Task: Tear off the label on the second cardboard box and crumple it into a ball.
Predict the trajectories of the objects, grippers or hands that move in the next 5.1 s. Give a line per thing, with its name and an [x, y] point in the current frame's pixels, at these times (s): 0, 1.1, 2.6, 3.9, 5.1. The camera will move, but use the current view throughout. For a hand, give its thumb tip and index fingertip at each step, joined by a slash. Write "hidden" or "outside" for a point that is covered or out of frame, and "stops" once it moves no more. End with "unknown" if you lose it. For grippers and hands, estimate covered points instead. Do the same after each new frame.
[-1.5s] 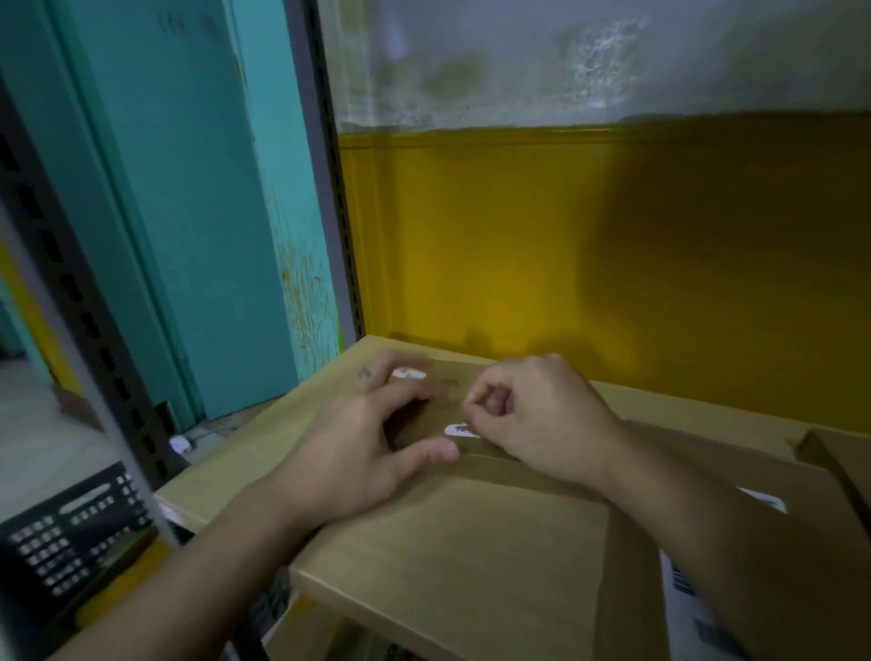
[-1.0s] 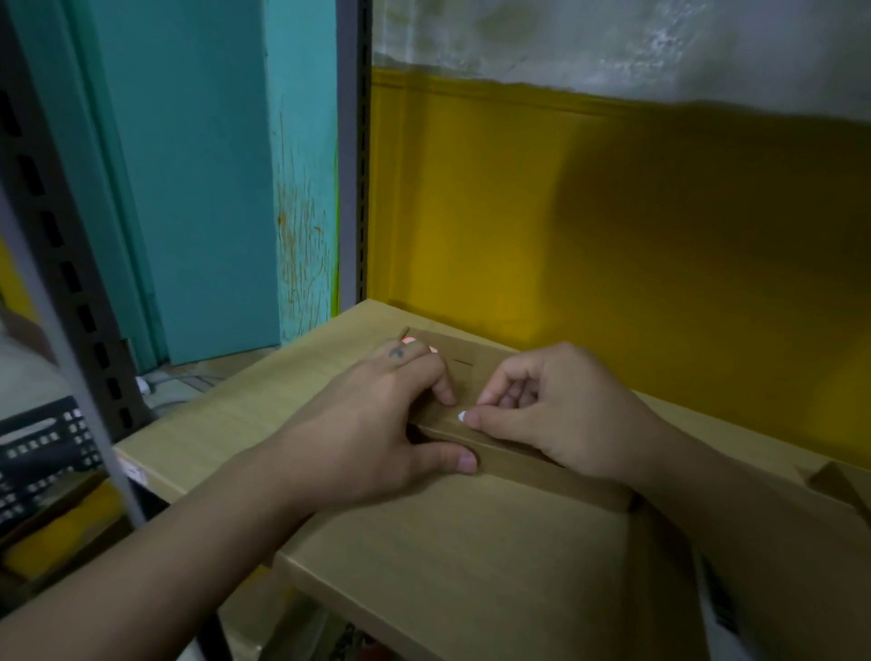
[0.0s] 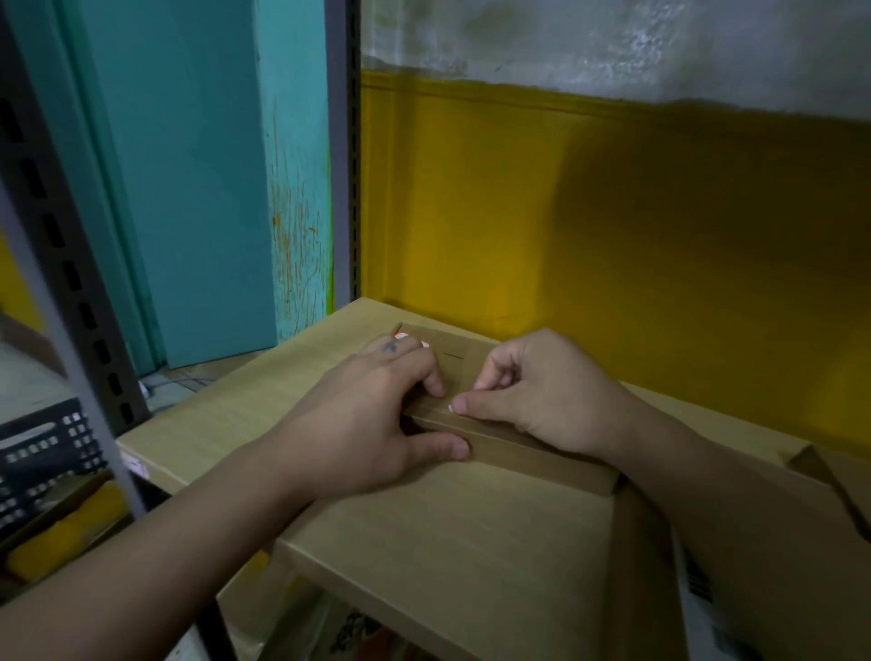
small white sticker label: [452, 408] [464, 408] [455, 409] [457, 411] [476, 409]
left hand: [476, 452]/[448, 398] [476, 454]/[445, 401] [477, 450]/[445, 401] [478, 450]/[445, 401] [481, 452]/[503, 406]
right hand: [444, 403]/[474, 408] [464, 378]/[478, 397] [447, 402]/[478, 408] [449, 398]/[480, 407] [509, 365]/[500, 370]

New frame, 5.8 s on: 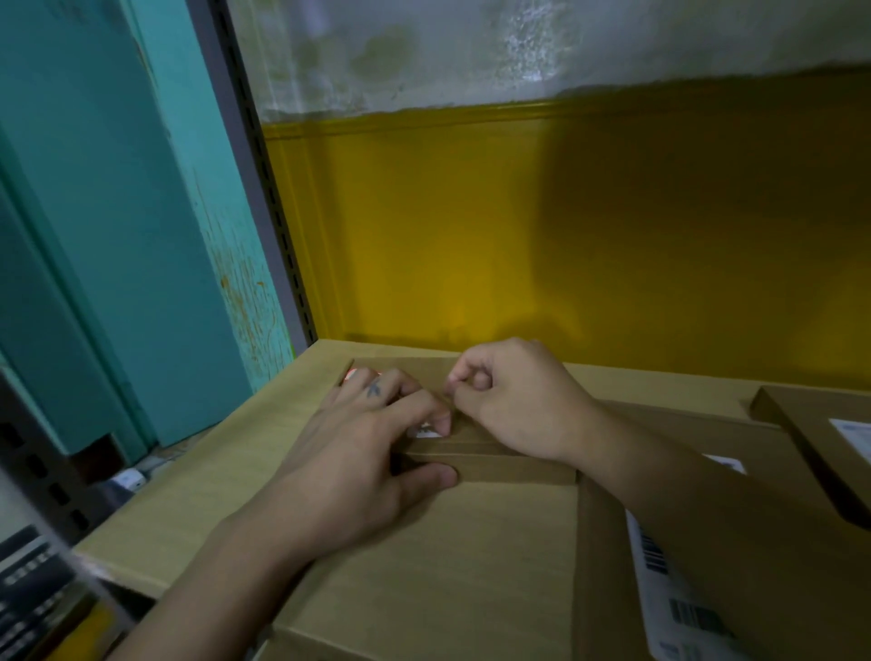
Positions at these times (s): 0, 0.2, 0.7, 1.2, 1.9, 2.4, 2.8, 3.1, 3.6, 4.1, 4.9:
left hand: [459, 477]/[453, 427] [464, 478]/[452, 428] [469, 480]/[439, 439] [463, 474]/[439, 432] [487, 468]/[438, 437] [484, 471]/[438, 436] [483, 470]/[429, 438] [479, 476]/[443, 412] [464, 464]/[436, 434] [465, 461]/[437, 435] [477, 459]/[436, 432]
right hand: [451, 385]/[448, 398] [450, 384]/[447, 396] [449, 384]/[445, 394] [446, 385]/[447, 396] [449, 388]/[451, 403] [431, 368]/[457, 405] [432, 362]/[466, 403] [444, 374]/[449, 398] [442, 377]/[445, 394] [439, 390]/[452, 407] [444, 390]/[460, 415]

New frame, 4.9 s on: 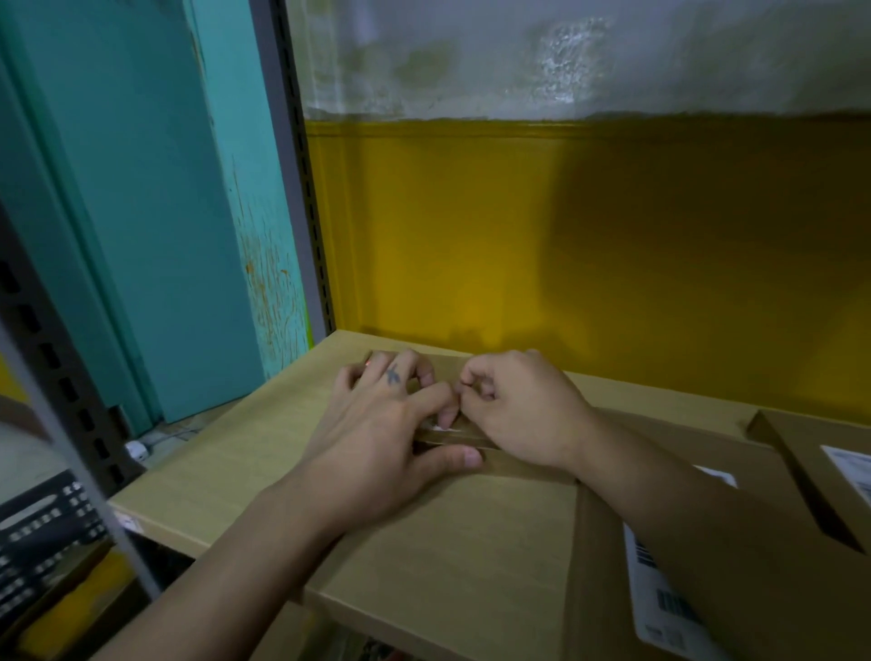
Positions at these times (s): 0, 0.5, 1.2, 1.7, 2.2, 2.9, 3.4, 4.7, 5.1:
left hand: [484, 452]/[446, 425] [484, 455]/[449, 427] [484, 455]/[446, 426] [484, 454]/[447, 426] [483, 454]/[441, 431] [438, 424]/[434, 433] [448, 420]/[434, 422] [468, 404]/[424, 426] [441, 429]/[415, 442]
right hand: [456, 388]/[470, 412] [458, 387]/[464, 406] [457, 388]/[462, 407] [465, 389]/[466, 407] [458, 390]/[459, 405] [455, 392]/[457, 401] stops

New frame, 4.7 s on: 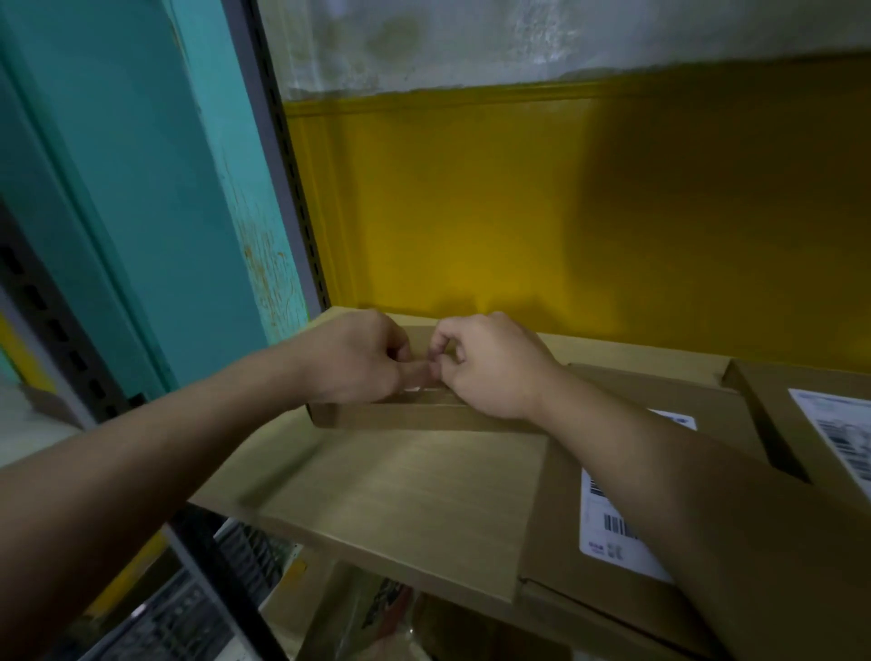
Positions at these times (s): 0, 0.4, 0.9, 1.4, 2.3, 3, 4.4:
left hand: [445, 362]/[406, 384] [423, 387]/[400, 401] [419, 375]/[406, 385] [425, 378]/[405, 387] [402, 357]/[399, 370] [371, 352]/[376, 350] [389, 375]/[389, 370]
right hand: [434, 355]/[434, 363] [437, 355]/[434, 363] [432, 350]/[430, 359] [468, 328]/[467, 306] [447, 337]/[432, 320] [403, 361]/[392, 373] [414, 362]/[401, 378]

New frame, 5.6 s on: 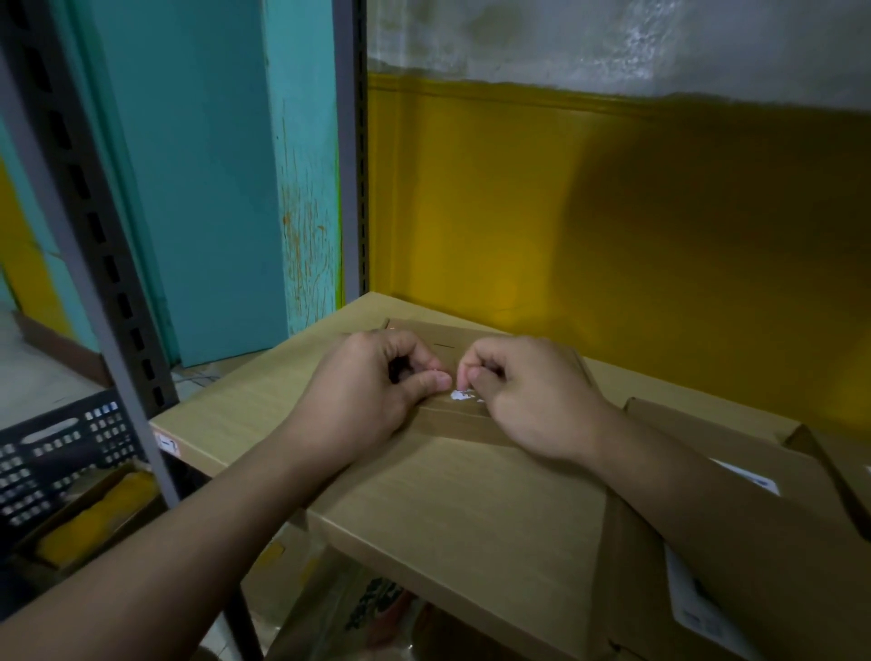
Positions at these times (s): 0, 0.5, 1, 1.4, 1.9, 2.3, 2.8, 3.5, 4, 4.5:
left hand: [452, 379]/[449, 382] [451, 377]/[447, 382] [455, 376]/[453, 380] [449, 369]/[447, 383] [448, 366]/[449, 376] [450, 366]/[452, 378] [446, 368]/[446, 376] [441, 366]/[450, 372] [435, 361]/[456, 360] [446, 373]/[453, 374]
right hand: [475, 369]/[460, 387] [472, 370]/[455, 390] [472, 372]/[458, 394] [474, 365]/[457, 385] [472, 369]/[455, 388] [473, 373]/[455, 395] [473, 374]/[452, 388] [467, 370]/[468, 401] [473, 374]/[456, 396] [507, 347]/[477, 362]

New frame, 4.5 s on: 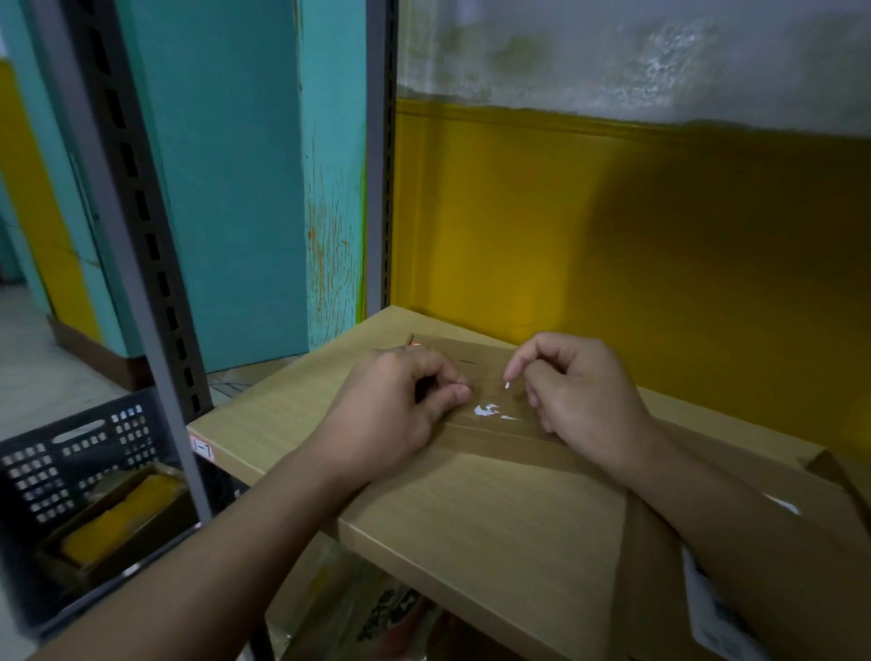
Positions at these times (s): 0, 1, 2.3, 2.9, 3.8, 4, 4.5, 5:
left hand: [468, 388]/[474, 389] [468, 375]/[468, 345] [440, 394]/[449, 369] [491, 424]/[490, 380] [505, 443]/[506, 401] [517, 445]/[501, 407] [515, 455]/[502, 401] [511, 449]/[497, 405]
right hand: [528, 364]/[499, 378] [495, 356]/[478, 362] [469, 414]/[446, 416] [500, 391]/[473, 391] [529, 375]/[505, 371] [526, 377]/[503, 369] [522, 377]/[502, 369] [519, 377]/[500, 371]

